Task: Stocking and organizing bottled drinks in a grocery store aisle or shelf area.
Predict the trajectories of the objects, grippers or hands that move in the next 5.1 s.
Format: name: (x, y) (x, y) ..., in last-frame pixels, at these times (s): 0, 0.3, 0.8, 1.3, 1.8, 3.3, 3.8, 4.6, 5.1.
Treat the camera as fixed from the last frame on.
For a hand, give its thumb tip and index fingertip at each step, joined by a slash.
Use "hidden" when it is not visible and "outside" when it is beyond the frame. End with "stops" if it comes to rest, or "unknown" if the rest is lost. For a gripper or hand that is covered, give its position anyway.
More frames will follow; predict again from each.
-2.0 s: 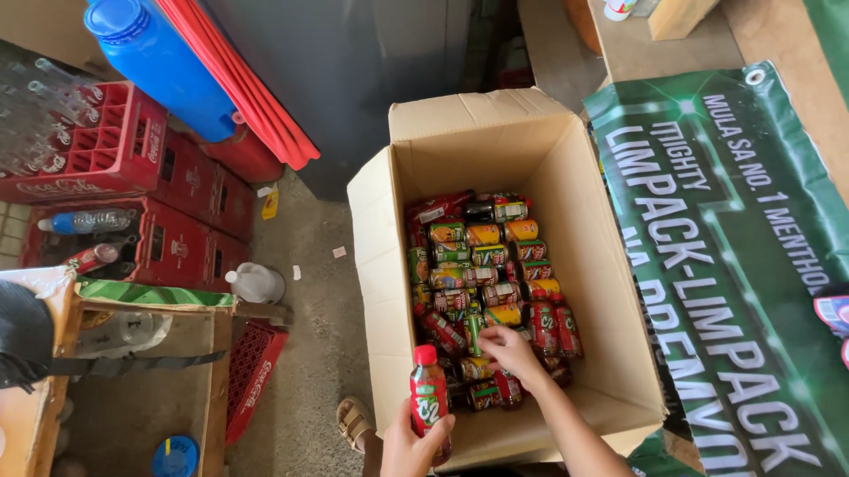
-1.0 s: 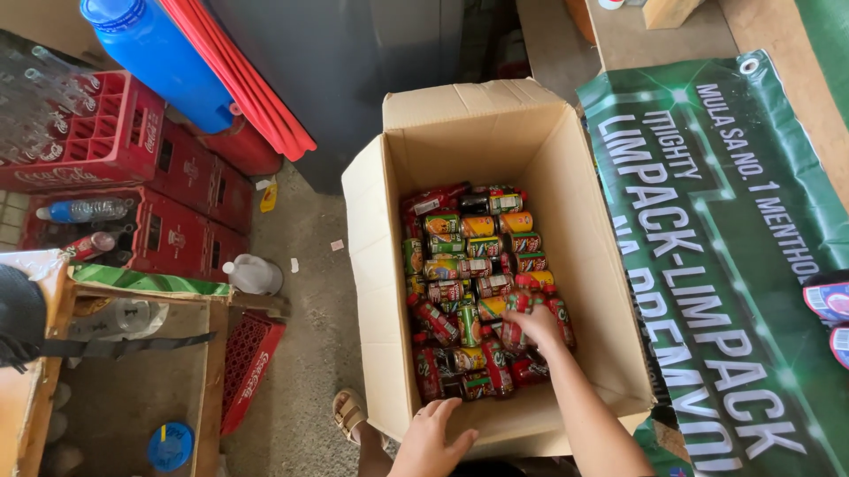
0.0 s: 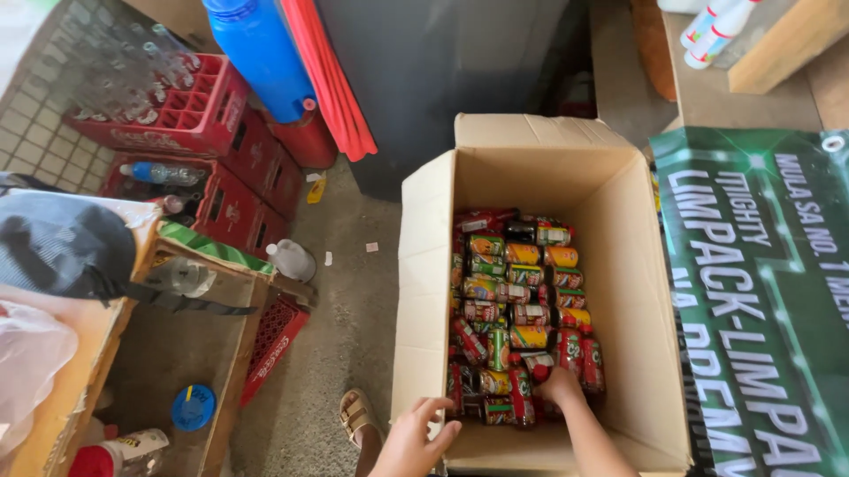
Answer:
left hand: (455, 422)/(446, 401) (364, 391)/(357, 374) outside outside outside outside outside outside outside
right hand: (536, 391)/(549, 380) (537, 371)/(549, 367) (497, 358)/(504, 346) (352, 345)/(353, 335) outside outside outside outside outside

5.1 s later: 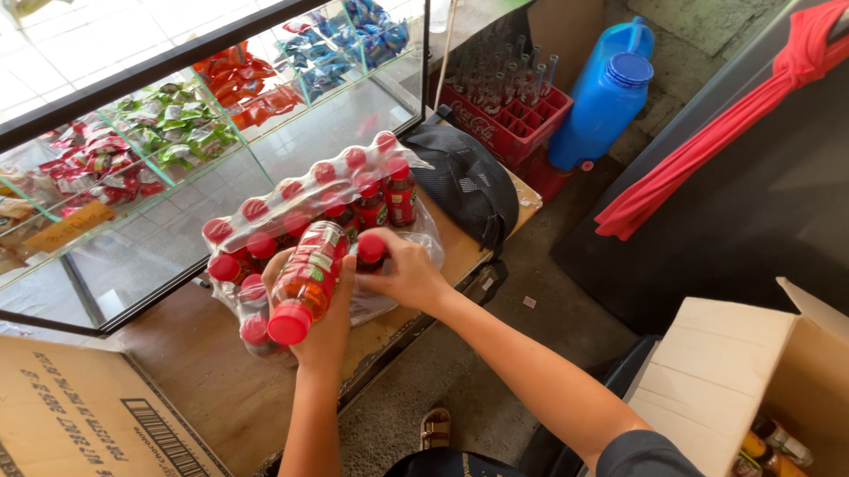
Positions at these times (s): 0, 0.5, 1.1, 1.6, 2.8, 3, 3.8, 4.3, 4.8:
red-capped C2 tea bottle: (309, 276) (343, 282) (701, 354) (824, 454) (717, 436) (716, 436) (695, 436) (669, 419) (674, 422)
red-capped C2 tea bottle: (373, 257) (503, 237) (714, 397) outside (646, 454) (653, 444) (647, 452) stops
left hand: (353, 260)/(297, 252) (382, 261)/(320, 248) (682, 370)/(666, 340) outside/(790, 459) (712, 462)/(687, 437) (713, 461)/(685, 436) outside/(695, 455) outside outside
right hand: (354, 281)/(360, 242) (514, 248)/(538, 208) (749, 395)/(754, 378) outside (660, 451)/(667, 461) (669, 448)/(664, 449) (676, 438)/(666, 436) (650, 410)/(651, 426) (647, 447)/(640, 445)

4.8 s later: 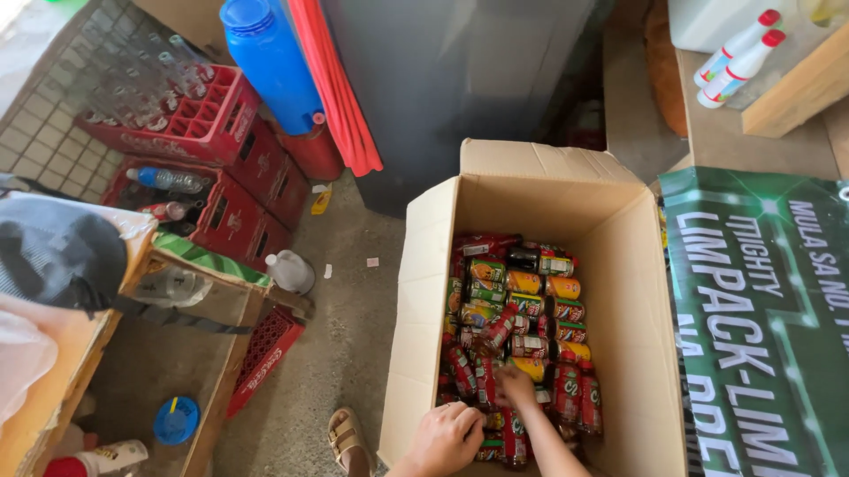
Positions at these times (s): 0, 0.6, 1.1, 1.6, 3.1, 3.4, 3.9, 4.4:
left hand: (480, 422)/(475, 422) (299, 428)/(294, 415) outside outside outside outside outside outside
right hand: (497, 372)/(496, 370) (524, 380)/(523, 372) (403, 366)/(405, 358) (149, 402)/(145, 392) outside outside outside outside

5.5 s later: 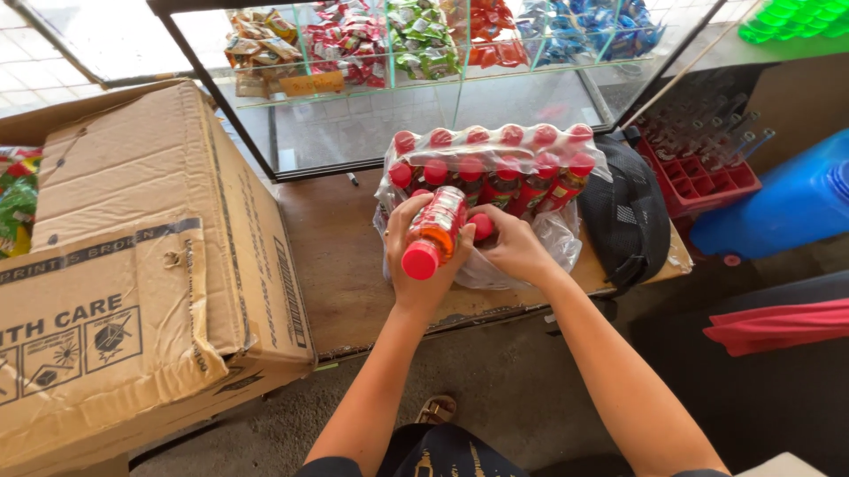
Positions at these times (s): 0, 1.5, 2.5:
red-capped C2 tea bottle: (435, 229) outside outside
red-capped C2 tea bottle: (482, 229) outside outside
left hand: (472, 229)/(428, 198) outside outside
right hand: (465, 248)/(463, 217) outside outside

